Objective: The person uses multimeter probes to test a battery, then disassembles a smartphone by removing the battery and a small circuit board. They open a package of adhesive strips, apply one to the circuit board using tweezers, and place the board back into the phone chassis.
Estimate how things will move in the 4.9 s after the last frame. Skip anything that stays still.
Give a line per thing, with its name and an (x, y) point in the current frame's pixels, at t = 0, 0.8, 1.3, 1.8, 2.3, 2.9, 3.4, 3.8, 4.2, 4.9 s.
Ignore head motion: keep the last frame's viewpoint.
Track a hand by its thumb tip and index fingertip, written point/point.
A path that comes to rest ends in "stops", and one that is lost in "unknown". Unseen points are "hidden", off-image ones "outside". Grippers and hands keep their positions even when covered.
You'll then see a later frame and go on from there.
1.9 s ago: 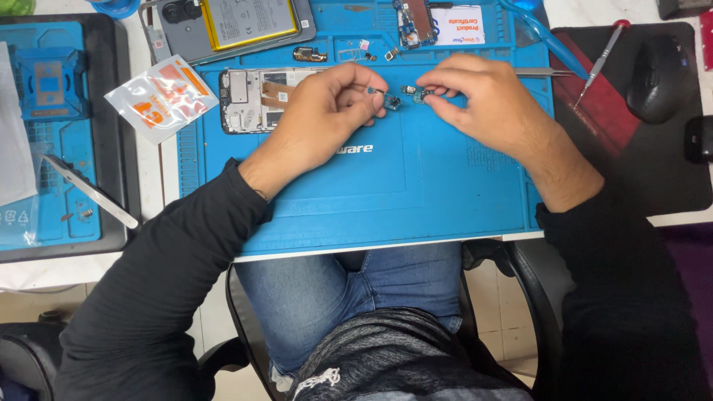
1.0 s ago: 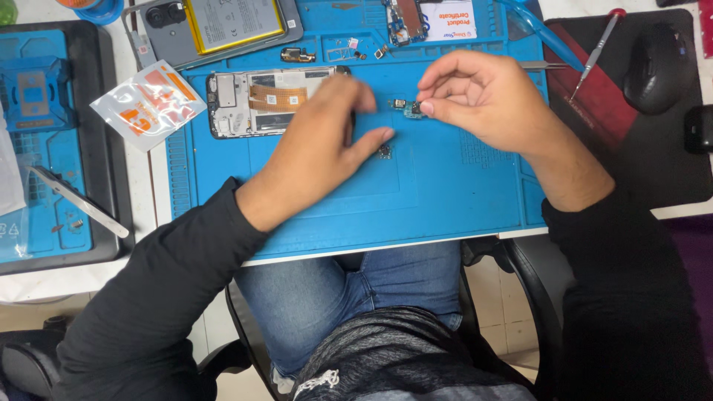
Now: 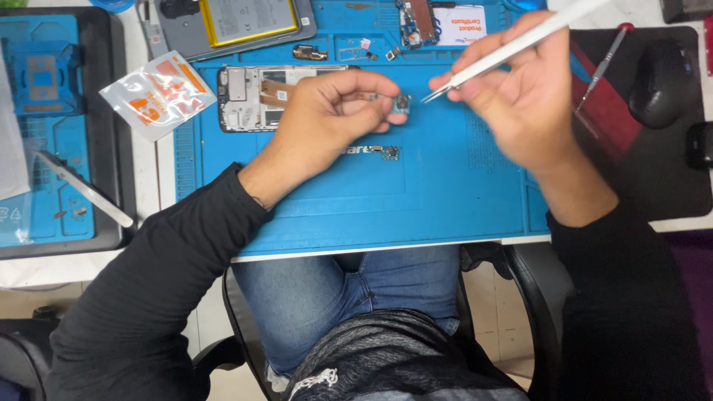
small teal circuit board: (397, 104) (398, 105) (401, 108) (405, 114) (403, 113) hidden hidden hidden hidden (389, 78)
long straight metal tweezers: (518, 45) (536, 72) (529, 88) (532, 83) (537, 76) (536, 91) (534, 92) (535, 84) (553, 74) (448, 144)
black rubber port gasket: hidden hidden hidden (410, 102) (413, 90) (411, 91) (407, 98) (409, 98) (398, 105) (412, 121)
left hand: (384, 104)/(395, 92) (387, 112)/(397, 95) (387, 114)/(398, 99) (391, 124)/(393, 111) (390, 118)/(396, 104) (407, 107)/(415, 86) (402, 111)/(410, 92) (403, 112)/(409, 101) (392, 110)/(397, 103) (407, 135)/(410, 128)
right hand: (474, 77)/(506, 33) (456, 98)/(473, 78) (454, 102)/(478, 86) (456, 89)/(482, 78) (462, 82)/(488, 76) (461, 93)/(490, 78) (460, 97)/(486, 78) (462, 90)/(488, 81) (489, 87)/(507, 68) (422, 124)/(429, 115)

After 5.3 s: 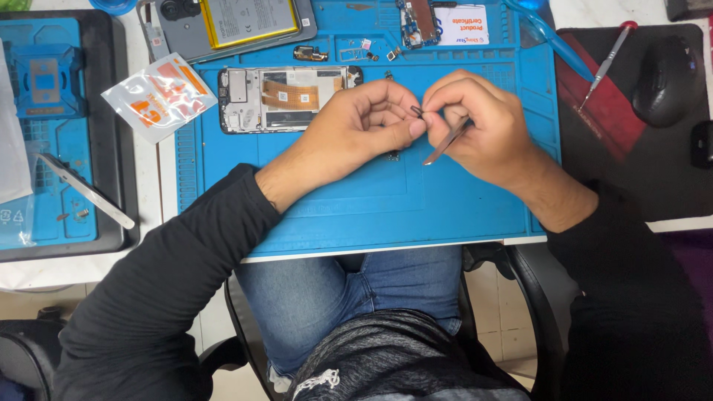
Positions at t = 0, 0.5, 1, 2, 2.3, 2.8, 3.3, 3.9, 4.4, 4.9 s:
small teal circuit board: (393, 156) (393, 156) (393, 156) (405, 136) (405, 132) (401, 127) (401, 125) (407, 119) (412, 118) (414, 114)
long straight metal tweezers: (447, 141) (447, 147) (458, 125) (432, 142) (438, 147) (435, 146) (439, 145) (452, 122) (447, 123) (468, 126)
left hand: (415, 129)/(417, 117) (411, 122)/(415, 116) (411, 121)/(411, 117) (389, 138)/(397, 126) (393, 123)/(394, 111) (393, 120)/(388, 111) (394, 119)/(390, 109) (399, 122)/(395, 112) (402, 122)/(396, 109) (402, 116)/(397, 104)
right hand: (426, 118)/(435, 107) (430, 107)/(436, 93) (422, 113)/(423, 96) (416, 119)/(417, 104) (415, 121)/(420, 107) (414, 121)/(419, 107) (415, 125)/(414, 111) (418, 133)/(414, 112) (417, 131)/(412, 113) (418, 131)/(417, 102)

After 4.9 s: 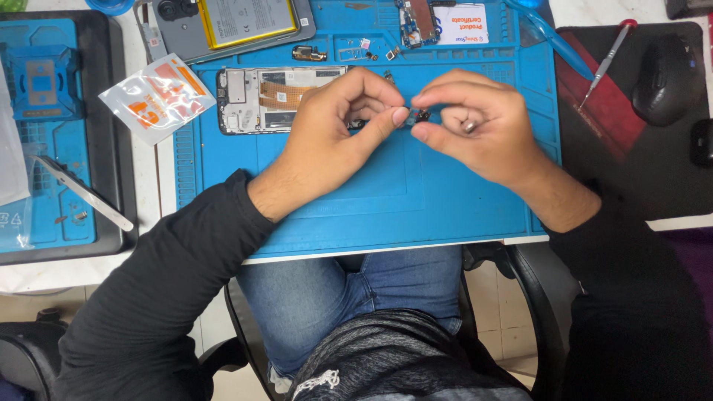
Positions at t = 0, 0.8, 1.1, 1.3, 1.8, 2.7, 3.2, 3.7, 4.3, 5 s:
small teal circuit board: (414, 116) (414, 112) (413, 110) (414, 110) (411, 112) (411, 123) (410, 123) (409, 124) (412, 134) (413, 127)
long straight metal tweezers: (468, 126) (472, 122) (470, 110) (467, 112) (572, 61) (557, 102) (549, 95) (532, 76) (525, 61) (506, 70)
black rubber port gasket: (423, 115) (421, 109) (419, 109) (422, 109) (419, 108) (417, 119) (415, 119) (417, 125) (419, 131) (420, 124)
left hand: (402, 116)/(397, 104) (397, 114)/(392, 102) (400, 117)/(395, 107) (398, 116)/(392, 106) (394, 109)/(389, 97) (397, 122)/(389, 107) (398, 122)/(392, 110) (396, 120)/(390, 106) (400, 136)/(392, 127) (403, 121)/(405, 112)
right hand: (418, 131)/(417, 103) (422, 128)/(419, 105) (419, 119)/(415, 111) (418, 127)/(414, 119) (541, 65)/(488, 78) (462, 120)/(484, 99) (457, 119)/(478, 101) (456, 104)/(475, 91) (465, 84)/(482, 70) (447, 93)/(463, 78)

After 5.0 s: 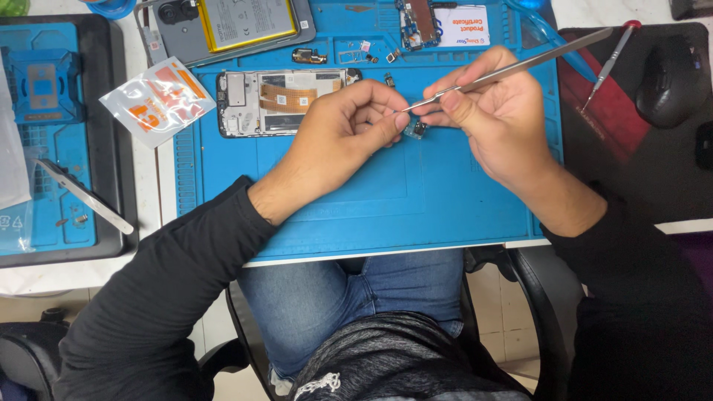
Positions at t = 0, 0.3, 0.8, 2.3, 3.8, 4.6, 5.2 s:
small teal circuit board: (413, 129) (411, 122) (409, 105) (414, 95) (418, 92) (421, 109) (422, 122)
long straight metal tweezers: (507, 71) (534, 66) (475, 108) (486, 108) (484, 101) (514, 119) (546, 55)
black rubber port gasket: (421, 126) (417, 116) (415, 101) hidden hidden hidden hidden
left hand: (404, 124)/(406, 114) (397, 113)/(398, 110) (392, 103)/(391, 96) (144, 259)/(139, 255) (181, 314)/(185, 310) (393, 138)/(431, 131) (387, 103)/(383, 68)
right hand: (448, 94)/(463, 79) (465, 78)/(479, 71) (424, 117)/(435, 77) (431, 109)/(442, 83) (432, 101)/(435, 79) (476, 124)/(457, 94) (475, 52)/(472, 45)

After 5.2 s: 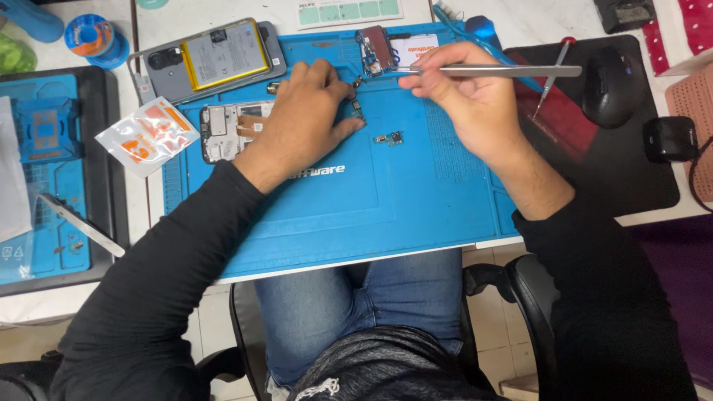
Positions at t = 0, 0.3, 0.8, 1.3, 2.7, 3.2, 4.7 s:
small teal circuit board: (390, 138) (390, 138) hidden hidden (395, 139) (385, 120) (391, 123)
small teal circuit board: (356, 108) (365, 109) (381, 126) (379, 129) (335, 84) stops
long straight metal tweezers: (490, 71) (475, 98) (491, 146) (483, 161) (474, 133) (479, 134) (487, 128)
tiny black rubber cap: hidden hidden hidden hidden (383, 86) (386, 88) (381, 106)
left hand: (359, 124)/(353, 94) (370, 123)/(364, 101) (373, 135)/(385, 98) (371, 142)/(383, 99) (390, 146)/(384, 133) (372, 117)/(378, 98) (376, 122)/(385, 108)
right hand: (429, 73)/(426, 68) (403, 110)/(410, 105) (427, 144)/(449, 117) (417, 149)/(439, 128) (411, 108)/(432, 102) (418, 113)/(437, 104) (425, 123)/(448, 104)

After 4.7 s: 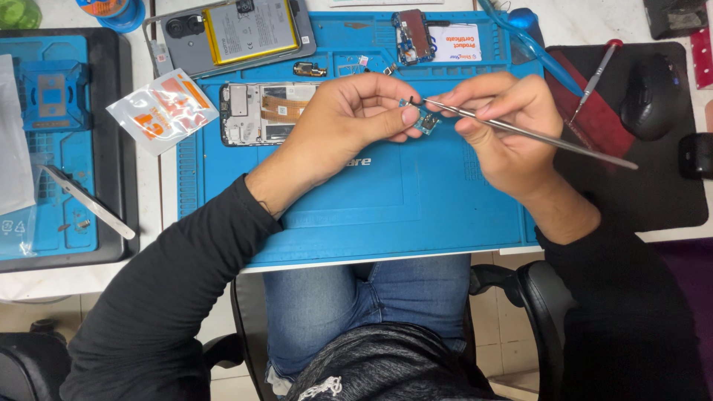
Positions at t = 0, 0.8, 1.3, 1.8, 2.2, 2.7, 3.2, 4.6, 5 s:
small teal circuit board: (424, 119) (416, 128) (423, 131) (420, 129) (420, 125) (422, 117) (426, 115) (423, 112) (412, 89)
long straight metal tweezers: (529, 134) (513, 116) (498, 140) (495, 147) (511, 146) (524, 121) (510, 139) (523, 138) (478, 111)
tiny black rubber cap: (416, 100) (418, 117) (424, 112) (423, 109) (421, 111) (425, 112) (429, 112) (428, 110) hidden
left hand: (409, 116)/(417, 101) (413, 131)/(418, 121) (415, 130)/(413, 114) (411, 119)/(415, 102) (408, 115)/(411, 101) (414, 121)/(421, 107) (418, 113)/(425, 105) (415, 113)/(417, 96) (399, 95)/(402, 80)
right hand: (461, 122)/(488, 104) (427, 134)/(427, 113) (433, 119)/(434, 109) (432, 115)/(433, 106) (438, 115)/(430, 110) (430, 124)/(440, 104) (426, 128)/(438, 92) (437, 113)/(439, 100) (466, 129)/(472, 119)

